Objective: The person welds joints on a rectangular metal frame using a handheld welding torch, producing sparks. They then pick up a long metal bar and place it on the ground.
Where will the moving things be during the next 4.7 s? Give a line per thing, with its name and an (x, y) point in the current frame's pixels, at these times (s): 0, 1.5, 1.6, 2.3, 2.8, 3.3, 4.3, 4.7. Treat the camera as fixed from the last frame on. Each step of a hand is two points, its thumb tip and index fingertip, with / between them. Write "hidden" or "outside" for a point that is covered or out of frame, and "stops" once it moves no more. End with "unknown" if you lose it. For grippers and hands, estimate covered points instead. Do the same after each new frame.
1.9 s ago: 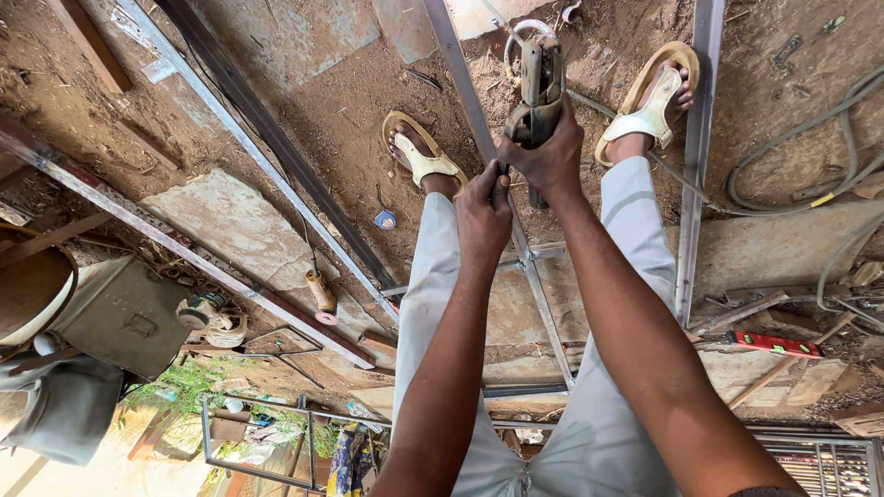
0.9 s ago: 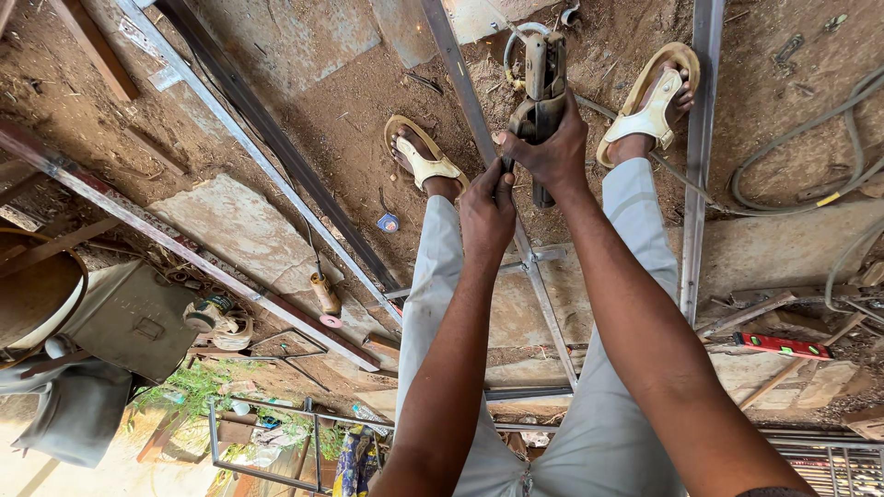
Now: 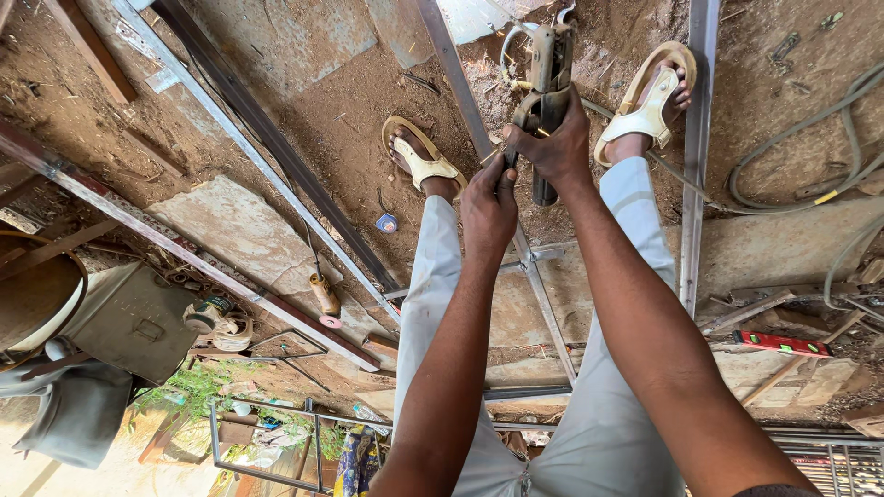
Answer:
welding electrode holder with rod: (548, 88) (543, 124) (511, 132) (270, 259) (183, 201) (179, 137) (185, 126) (180, 129)
left hand: (512, 170)/(502, 154) (500, 190)/(495, 169) (490, 202)/(487, 181) (307, 275)/(308, 257) (204, 233)/(216, 208) (195, 154)/(225, 148) (205, 148)/(224, 150) (204, 149)/(224, 149)
right hand: (507, 127)/(539, 94) (492, 161)/(531, 119) (470, 181)/(502, 137) (256, 290)/(243, 246) (200, 229)/(174, 188) (188, 172)/(178, 129) (199, 158)/(188, 110) (193, 164)/(183, 121)

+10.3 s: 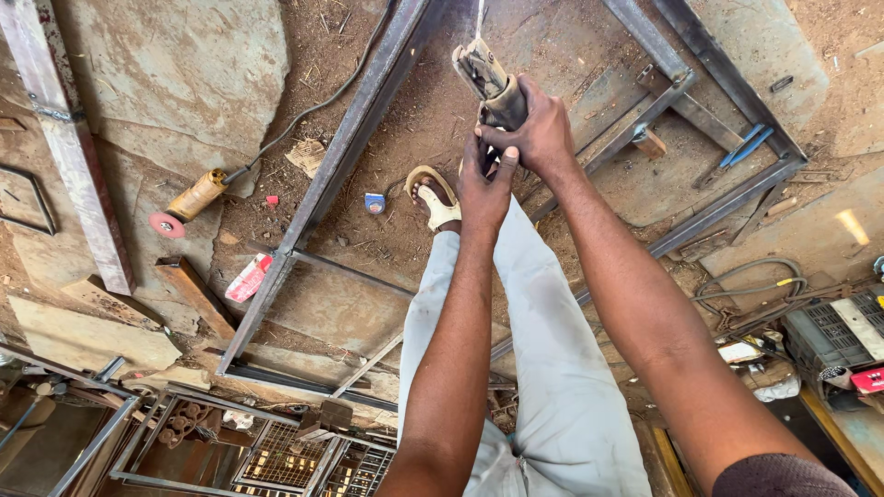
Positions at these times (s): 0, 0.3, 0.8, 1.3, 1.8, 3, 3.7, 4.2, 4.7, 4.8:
welding electrode holder with rod: (496, 90) (497, 88) (497, 86) (481, 114) (456, 123) stops
left hand: (514, 151)/(476, 129) (515, 150)/(476, 128) (514, 149)/(475, 127) (504, 163)/(471, 144) (473, 174)/(450, 160) (469, 175)/(447, 162) stops
right hand: (479, 132)/(506, 93) (479, 132)/(513, 83) (478, 128)/(502, 91) (468, 152)/(494, 100) (441, 163)/(473, 120) (434, 162)/(464, 117) stops

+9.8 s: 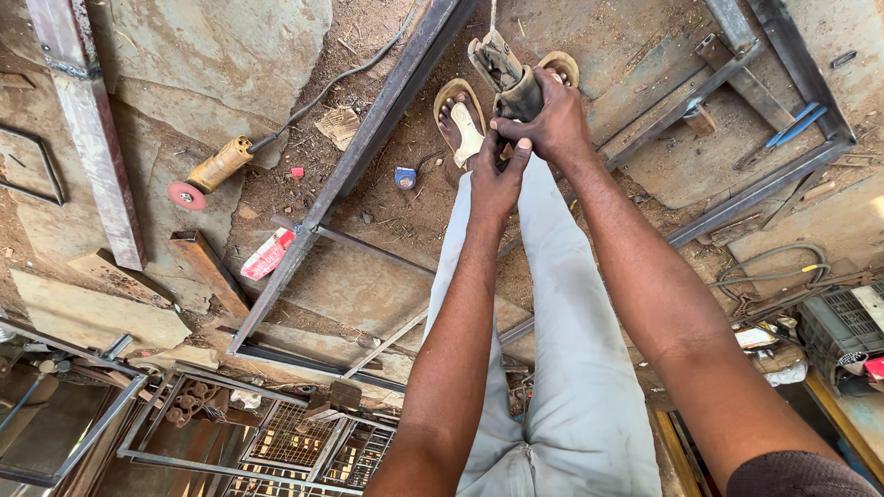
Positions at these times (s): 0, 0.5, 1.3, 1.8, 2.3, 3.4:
welding electrode holder with rod: (512, 83) (513, 81) (503, 85) (440, 102) (411, 95) (405, 84)
left hand: (528, 141)/(497, 126) (529, 141)/(501, 124) (524, 141)/(501, 126) (469, 150)/(454, 132) (426, 151)/(430, 132) (384, 181)/(390, 167)
right hand: (493, 126)/(528, 71) (494, 125)/(533, 67) (491, 127)/(522, 76) (455, 138)/(459, 89) (424, 131)/(430, 85) (402, 96)/(405, 59)

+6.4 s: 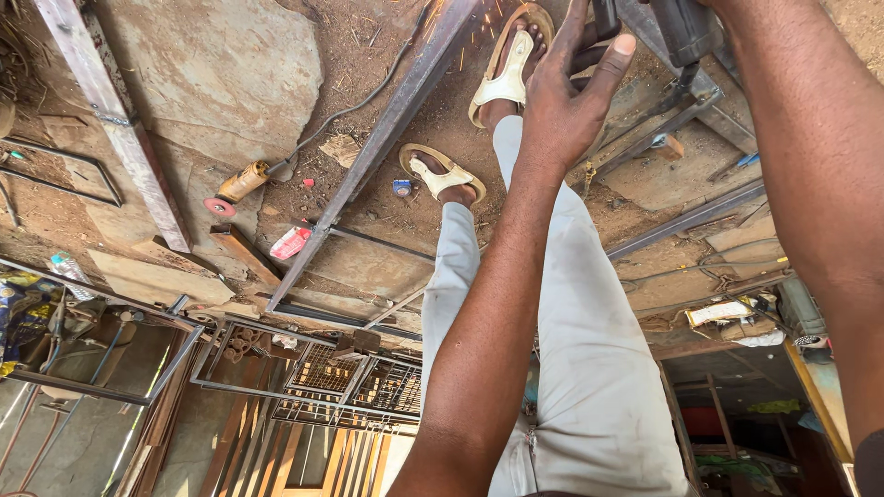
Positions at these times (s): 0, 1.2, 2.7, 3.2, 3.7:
welding electrode holder with rod: (677, 21) (630, 36) (647, 67) (606, 67) (599, 189)
left hand: (630, 46)/outside (486, 112)/(463, 83) outside (377, 80)/(379, 73) (401, 153)/(398, 141)
right hand: (569, 23)/outside (588, 19)/outside (587, 93)/(684, 75) (556, 82)/(618, 54) (567, 193)/(616, 179)

